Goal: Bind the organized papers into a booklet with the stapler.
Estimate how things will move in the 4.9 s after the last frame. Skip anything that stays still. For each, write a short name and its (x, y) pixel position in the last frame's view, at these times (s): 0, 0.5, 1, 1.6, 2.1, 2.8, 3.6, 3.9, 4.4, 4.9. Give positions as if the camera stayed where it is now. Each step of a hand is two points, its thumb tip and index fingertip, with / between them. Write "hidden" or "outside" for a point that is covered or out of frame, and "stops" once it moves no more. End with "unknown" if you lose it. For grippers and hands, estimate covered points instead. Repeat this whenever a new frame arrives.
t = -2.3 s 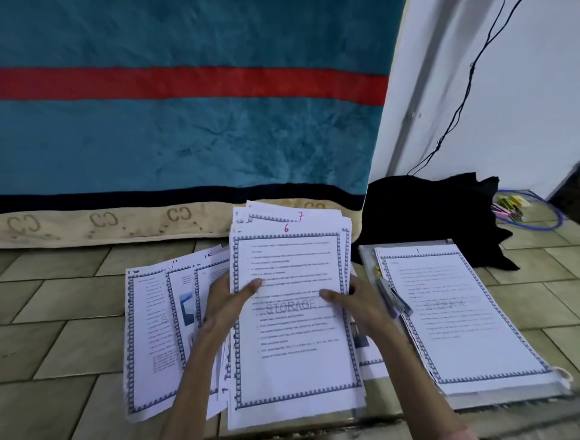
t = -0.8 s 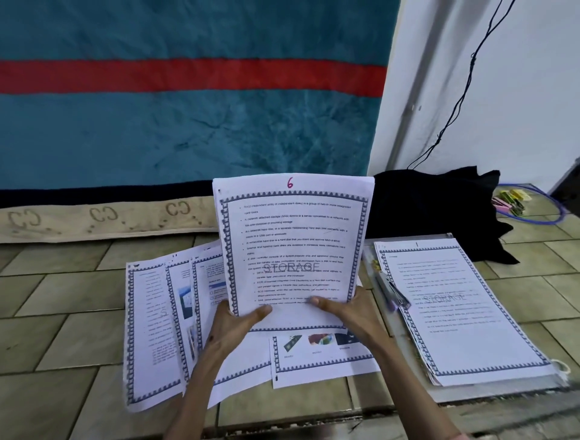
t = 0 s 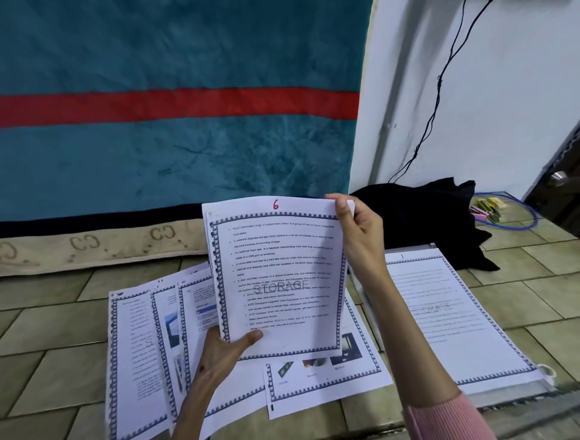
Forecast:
paper stack numbered 6: (279, 283) (281, 285) (302, 322) (299, 325) (302, 316) (295, 321) (286, 318) (237, 309) (381, 287) (430, 311)
metal stapler with purple tip: hidden hidden hidden (373, 299) (388, 252) (374, 240) (386, 230) (322, 321) (325, 324) (329, 328)
left hand: (263, 329)/(248, 314) (210, 263)/(193, 234) (337, 234)/(334, 223) (328, 254)/(322, 255) (328, 243)/(326, 248) (325, 245)/(321, 251) (263, 319)/(246, 304) (213, 314)/(208, 298) (364, 277)/(349, 270) (425, 325)/(393, 281)
right hand: (336, 197)/(324, 200) (341, 180)/(362, 217) (343, 209)/(343, 236) (371, 307)/(384, 313) (380, 249)/(384, 243) (370, 231)/(366, 232) (386, 219)/(384, 209) (321, 334)/(327, 310) (430, 258)/(425, 243) (461, 300)/(455, 290)

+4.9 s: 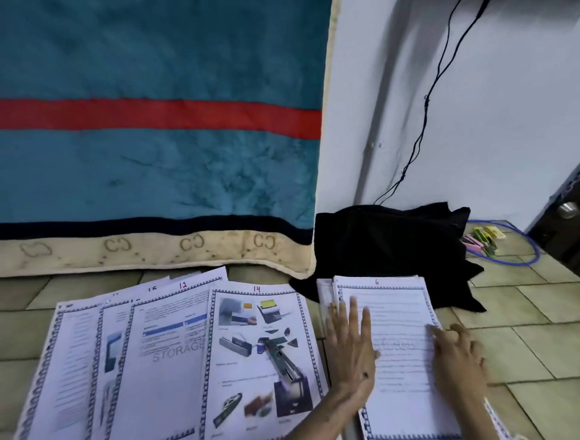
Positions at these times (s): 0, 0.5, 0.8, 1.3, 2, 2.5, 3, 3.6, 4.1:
paper stack numbered 6: (399, 354) (375, 336) stops
metal stapler with purple tip: (284, 363) (281, 356) (296, 336) (319, 350) stops
text sheet numbered 11: (63, 372) (63, 372) (63, 372) (63, 372) (60, 365) (64, 363) outside (36, 324) (256, 344)
sheet 12 with blue table: (170, 356) (170, 356) (151, 368) (149, 363) (166, 351) (181, 342) stops
picture sheet numbered 14: (261, 358) (261, 358) (261, 358) (224, 369) (204, 368) stops
sheet 15 with blue pictures: (111, 363) (111, 363) (111, 363) (111, 363) (103, 376) (99, 368) (76, 371) stops
left hand: (389, 371)/(361, 316) (220, 320)/(208, 299) (200, 344)/(194, 343) (122, 353)/(125, 325) (80, 395)/(88, 386) (84, 383)/(63, 370) outside outside (174, 315)/(164, 311)
right hand: (435, 344)/(431, 331) (273, 351)/(274, 340) (305, 349)/(299, 326) (255, 327)/(272, 313) (127, 382)/(147, 368) (123, 386)/(147, 373) (105, 388)/(121, 368) (192, 282)/(161, 294) (286, 352)/(303, 331)

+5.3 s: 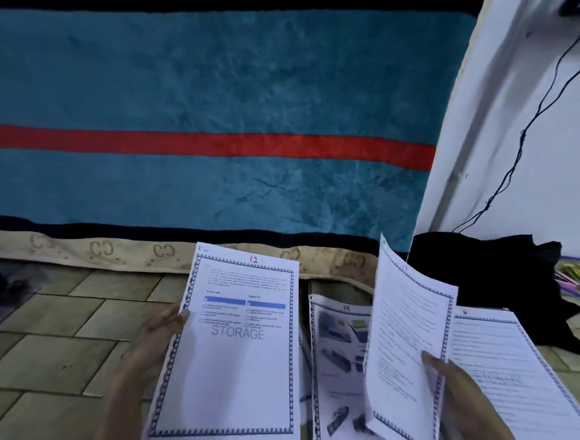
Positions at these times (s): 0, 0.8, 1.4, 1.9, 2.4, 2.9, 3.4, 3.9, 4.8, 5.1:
text sheet numbered 11: (408, 349) (347, 367) (344, 360) (344, 358) (394, 368) (395, 368) (395, 368) (400, 376) (433, 379) (398, 376)
sheet 12 with blue table: (237, 337) (282, 358) hidden hidden hidden hidden hidden hidden hidden hidden
picture sheet numbered 13: (196, 367) (196, 367) (196, 367) (196, 367) (198, 368) (200, 364) (172, 358) (175, 303) (331, 351) (346, 370)
left hand: (190, 313)/(200, 306) (274, 336)/(282, 333) (293, 352)/(306, 343) (290, 342)/(306, 338) (200, 338)/(205, 332) (193, 339)/(192, 342) (150, 347)/(148, 349) (135, 290)/(138, 294) (297, 338)/(304, 326) (344, 328)/(347, 343)
right hand: (417, 351)/(411, 347) (365, 368)/(371, 360) (363, 362)/(373, 333) (360, 356)/(370, 331) (404, 352)/(429, 323) (246, 383)/(243, 352) (245, 390)/(241, 362) (327, 354)/(343, 342) (436, 340)/(429, 339) (369, 346)/(374, 322)

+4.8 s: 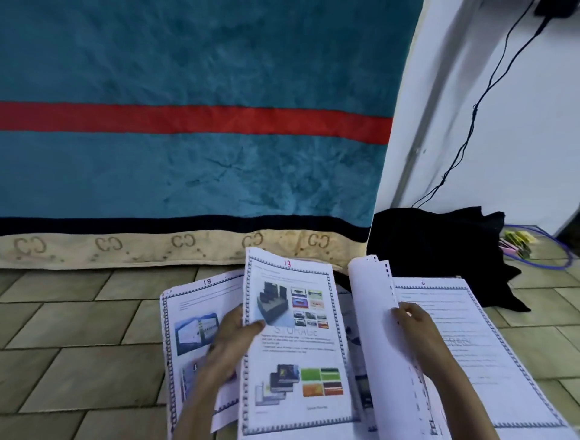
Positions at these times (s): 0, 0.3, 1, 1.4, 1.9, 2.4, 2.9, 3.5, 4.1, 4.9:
text sheet numbered 11: (394, 349) (361, 351) (369, 348) (393, 350) (322, 373) (311, 367) (273, 371) (273, 330) (286, 328) (290, 321)
sheet 12 with blue table: hidden hidden (304, 316) (334, 328) (259, 355) hidden hidden hidden hidden hidden
picture sheet numbered 13: (295, 336) (311, 353) (300, 320) (329, 332) (250, 355) hidden hidden hidden hidden hidden
picture sheet numbered 14: (358, 372) (358, 372) (358, 372) (307, 345) (275, 277) (284, 276) (248, 273) (253, 219) hidden hidden
sheet 15 with blue pictures: (207, 345) (207, 345) (207, 345) (207, 345) (207, 345) (211, 349) (179, 376) hidden hidden hidden
left hand: (261, 325)/(268, 312) (309, 310)/(314, 324) (331, 342)/(329, 325) (292, 321)/(278, 315) (243, 312)/(250, 301) (214, 347)/(172, 341) (167, 379)/(178, 367) (234, 323)/(218, 306) (244, 323)/(238, 309) (273, 344)/(259, 335)
right hand: (396, 313)/(390, 312) (333, 326)/(339, 301) (393, 354)/(391, 333) (416, 355)/(421, 343) (344, 366)/(344, 343) (328, 366)/(333, 343) (293, 369)/(293, 346) (303, 315)/(305, 297) (311, 353)/(324, 311) (307, 352)/(316, 337)

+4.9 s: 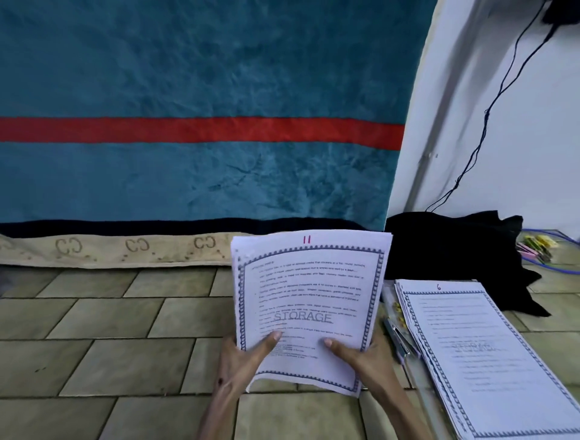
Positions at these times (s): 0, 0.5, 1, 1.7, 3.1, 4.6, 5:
metal stapler with purple tip: (399, 339) (399, 339) (399, 339) (402, 326) (387, 277) (345, 323) (355, 336)
text sheet numbered 11: (305, 316) (310, 312) (335, 381) (335, 378) (337, 381) (246, 367) (245, 362)
left hand: (289, 338)/(276, 329) (297, 349)/(283, 337) (343, 281)/(342, 285) (346, 282)/(345, 291) (359, 283)/(356, 288) (218, 324)/(206, 314) (218, 329)/(209, 305)
right hand: (322, 346)/(330, 332) (334, 336)/(340, 322) (355, 397)/(374, 392) (404, 330)/(401, 332) (404, 263)/(390, 279) (343, 335)/(348, 331) (390, 322)/(404, 310)

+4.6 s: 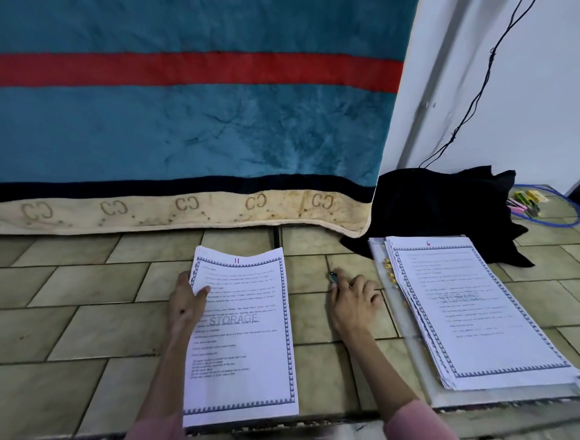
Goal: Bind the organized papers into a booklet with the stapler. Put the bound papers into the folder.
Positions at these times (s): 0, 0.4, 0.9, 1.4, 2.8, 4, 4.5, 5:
paper stack numbered 6: (460, 299) (460, 299) (460, 299) (454, 303) (456, 301) (240, 328) (241, 323) (241, 323)
metal stapler with purple tip: (335, 280) (346, 292) stops
left hand: (206, 286)/(194, 276) (207, 291)/(196, 267) (404, 286)/(405, 279) (408, 294)/(405, 289) (425, 277)/(388, 256) (207, 305)/(184, 297) (212, 287)/(184, 274) (424, 306)/(409, 307)
right hand: (333, 291)/(338, 288) (380, 278)/(394, 265) (460, 300)/(462, 288) (483, 308)/(510, 291) (508, 303)/(506, 291) (274, 326)/(276, 292) (285, 303)/(301, 276) (474, 309)/(491, 303)

